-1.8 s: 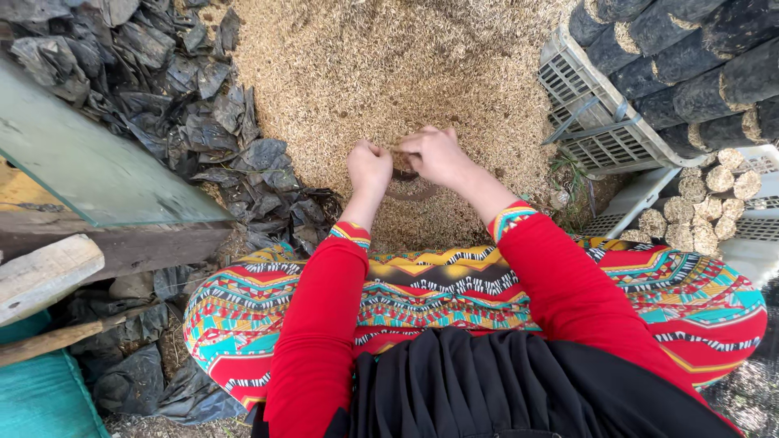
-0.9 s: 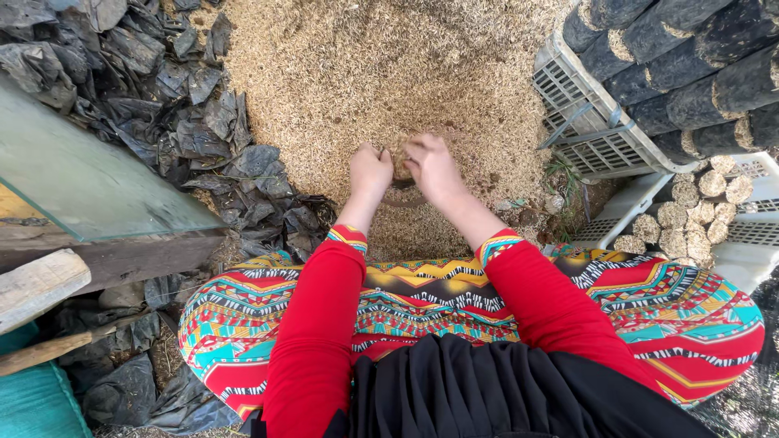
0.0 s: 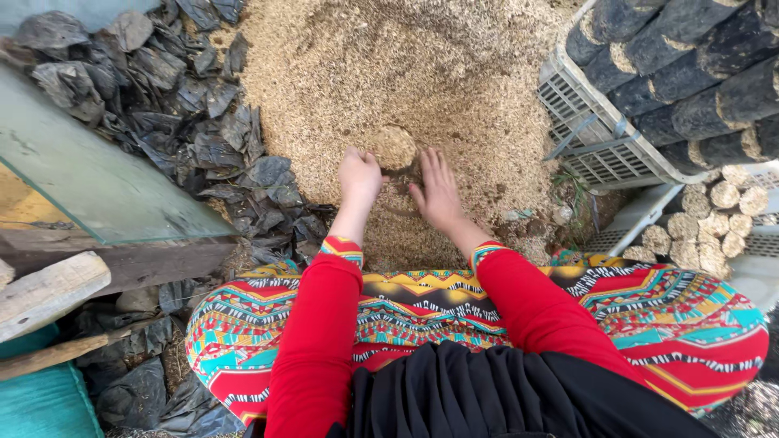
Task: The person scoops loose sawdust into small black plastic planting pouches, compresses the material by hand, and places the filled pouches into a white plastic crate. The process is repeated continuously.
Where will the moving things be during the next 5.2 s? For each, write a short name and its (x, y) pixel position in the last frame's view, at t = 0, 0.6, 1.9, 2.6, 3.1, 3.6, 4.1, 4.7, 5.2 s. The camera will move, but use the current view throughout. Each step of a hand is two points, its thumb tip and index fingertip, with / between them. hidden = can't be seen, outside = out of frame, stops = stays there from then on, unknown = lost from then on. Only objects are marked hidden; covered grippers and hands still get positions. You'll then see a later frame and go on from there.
black plastic planting pouch: (393, 152) (399, 159) (401, 166) (412, 170) (412, 172) (409, 180) (415, 177) (409, 171) (411, 184)
left hand: (372, 153)/(368, 161) (382, 165)/(380, 173) (393, 176)/(386, 181) (393, 167)/(384, 173) (396, 163)/(385, 171) (393, 170)/(386, 176) (403, 163)/(395, 164) (397, 174)/(389, 177) (400, 172)/(392, 172)
right hand: (413, 182)/(427, 150) (429, 208)/(424, 195) (411, 184)/(404, 176) (415, 127)/(416, 123) (405, 129)/(403, 124) (416, 170)/(408, 162) (431, 156)/(436, 156) (407, 170)/(411, 148) (416, 167)/(417, 159)

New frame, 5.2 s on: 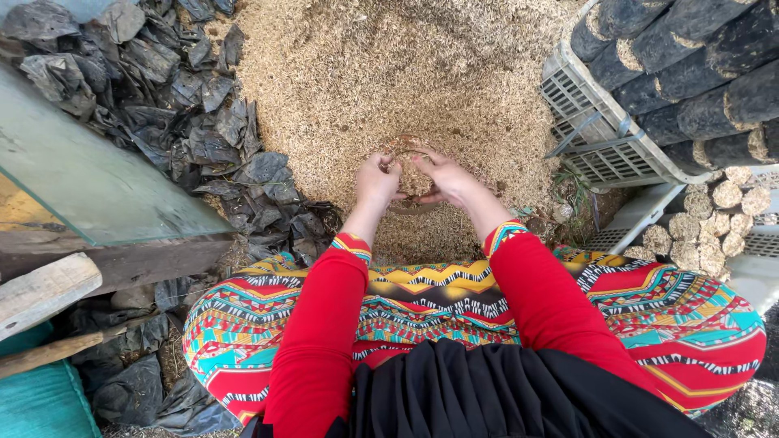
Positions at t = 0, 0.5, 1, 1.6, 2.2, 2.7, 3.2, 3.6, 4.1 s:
black plastic planting pouch: (411, 178) (413, 170) (415, 174) (418, 170) (417, 164) (418, 168) (419, 162) (418, 168) (415, 159)
left hand: (400, 165)/(392, 164) (402, 168)/(391, 176) (406, 169)/(395, 174) (405, 161)/(396, 153) (408, 168)/(398, 169) (408, 161)/(398, 157) (408, 157)/(386, 163) (411, 148)/(401, 139) (408, 150)/(400, 145)
right hand: (417, 160)/(418, 152) (408, 165)/(412, 147) (413, 156)/(412, 144) (425, 156)/(425, 142) (419, 158)/(426, 137) (416, 165)/(413, 142) (440, 141)/(436, 141) (416, 156)/(422, 144) (417, 148)/(422, 131)

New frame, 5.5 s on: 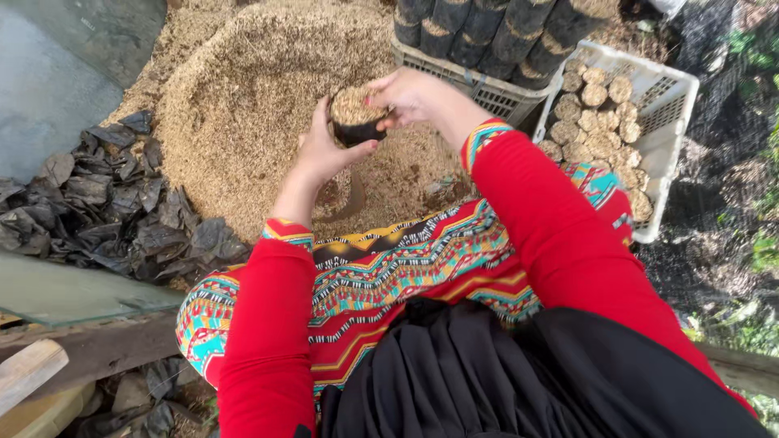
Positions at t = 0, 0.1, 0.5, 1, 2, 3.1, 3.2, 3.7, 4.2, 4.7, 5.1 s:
black plastic planting pouch: (358, 116) (363, 97) outside outside outside hidden hidden hidden hidden hidden hidden
black plastic planting pouch: hidden hidden hidden hidden hidden hidden hidden (263, 260) (301, 198) (327, 169) (326, 170)
left hand: (370, 142)/(322, 97) (383, 133)/(333, 80) (426, 9)/outside outside outside outside (340, 20)/(337, 18) (265, 261)/(252, 261) (295, 198)/(297, 205) (317, 177)/(317, 182) (318, 166)/(314, 171)
right hand: (368, 107)/(362, 93) (373, 90)/(366, 78) outside outside outside outside (367, 16)/(365, 13) (319, 207)/(314, 204) (314, 181)/(308, 178) (339, 157)/(342, 156) (339, 164)/(340, 162)

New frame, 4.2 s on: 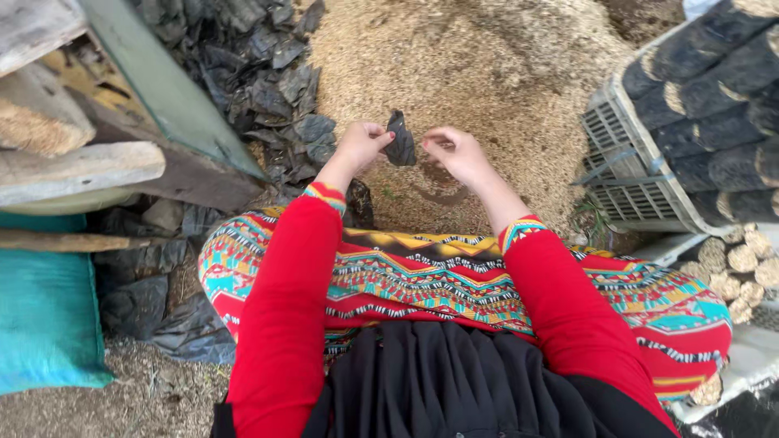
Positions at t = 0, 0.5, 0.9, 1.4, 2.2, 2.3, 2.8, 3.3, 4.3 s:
black plastic planting pouch: (398, 139) (447, 139) (446, 141) (445, 151) (442, 161) (441, 160) (442, 132) (461, 148) (448, 156)
left hand: (393, 136)/(389, 142) (430, 136)/(426, 141) (441, 129)/(432, 130) (442, 138)/(440, 143) (432, 139)/(425, 136) (434, 149)/(425, 136) (442, 146)/(439, 123) (447, 165)/(450, 140) (433, 155)/(441, 148)
right hand: (427, 146)/(424, 137) (468, 139)/(472, 140) (464, 148)/(466, 145) (454, 151)/(456, 143) (443, 177)/(437, 171) (444, 176)/(440, 173) (456, 138)/(451, 123) (510, 148)/(498, 129) (453, 72)/(469, 41)

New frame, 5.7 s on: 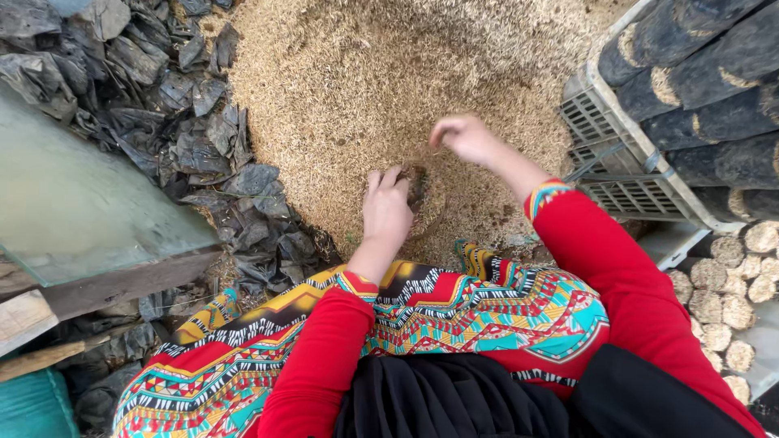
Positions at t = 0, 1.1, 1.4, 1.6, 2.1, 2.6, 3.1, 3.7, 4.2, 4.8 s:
left hand: (403, 204)/(407, 188) (392, 197)/(400, 182) (393, 202)/(398, 182) (395, 194)/(394, 174) (393, 202)/(396, 179) (385, 200)/(390, 174) (396, 185)/(388, 163) (390, 194)/(399, 188) (394, 196)/(381, 190) (394, 195)/(385, 198)
right hand: (440, 138)/(427, 144) (432, 202)/(411, 194) (445, 170)/(426, 168) (456, 196)/(454, 158) (444, 178)/(432, 162) (416, 208)/(395, 204) (465, 216)/(466, 183) (419, 191)/(413, 179) (427, 181)/(426, 171) (418, 195)/(420, 168)

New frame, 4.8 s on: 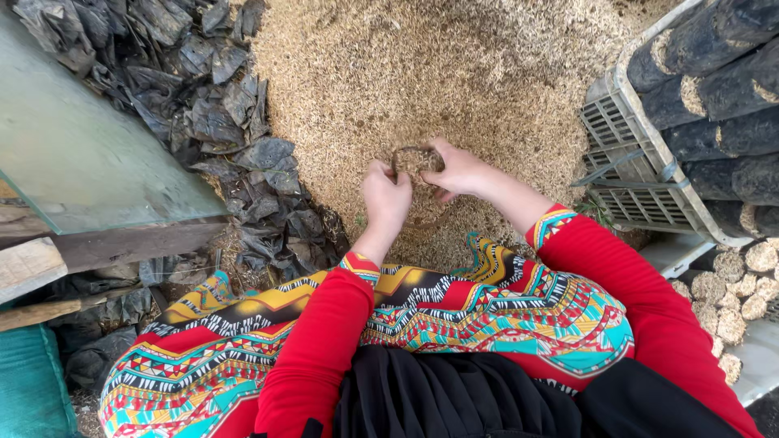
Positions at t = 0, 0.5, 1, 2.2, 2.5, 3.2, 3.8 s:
black plastic planting pouch: (416, 169) (420, 180) (402, 164) (421, 168) (417, 171) (414, 171) (410, 146)
left hand: (403, 173)/(394, 175) (406, 181)/(398, 173) (391, 171)/(379, 174) (399, 159)/(390, 161) (403, 159)/(391, 161) (398, 162)/(387, 166) (390, 141)/(378, 148)
right hand: (426, 175)/(431, 150) (426, 175)/(425, 157) (423, 201)/(423, 164) (445, 164)/(436, 152) (427, 201)/(432, 183) (430, 168)/(417, 162) (379, 205)/(378, 179)

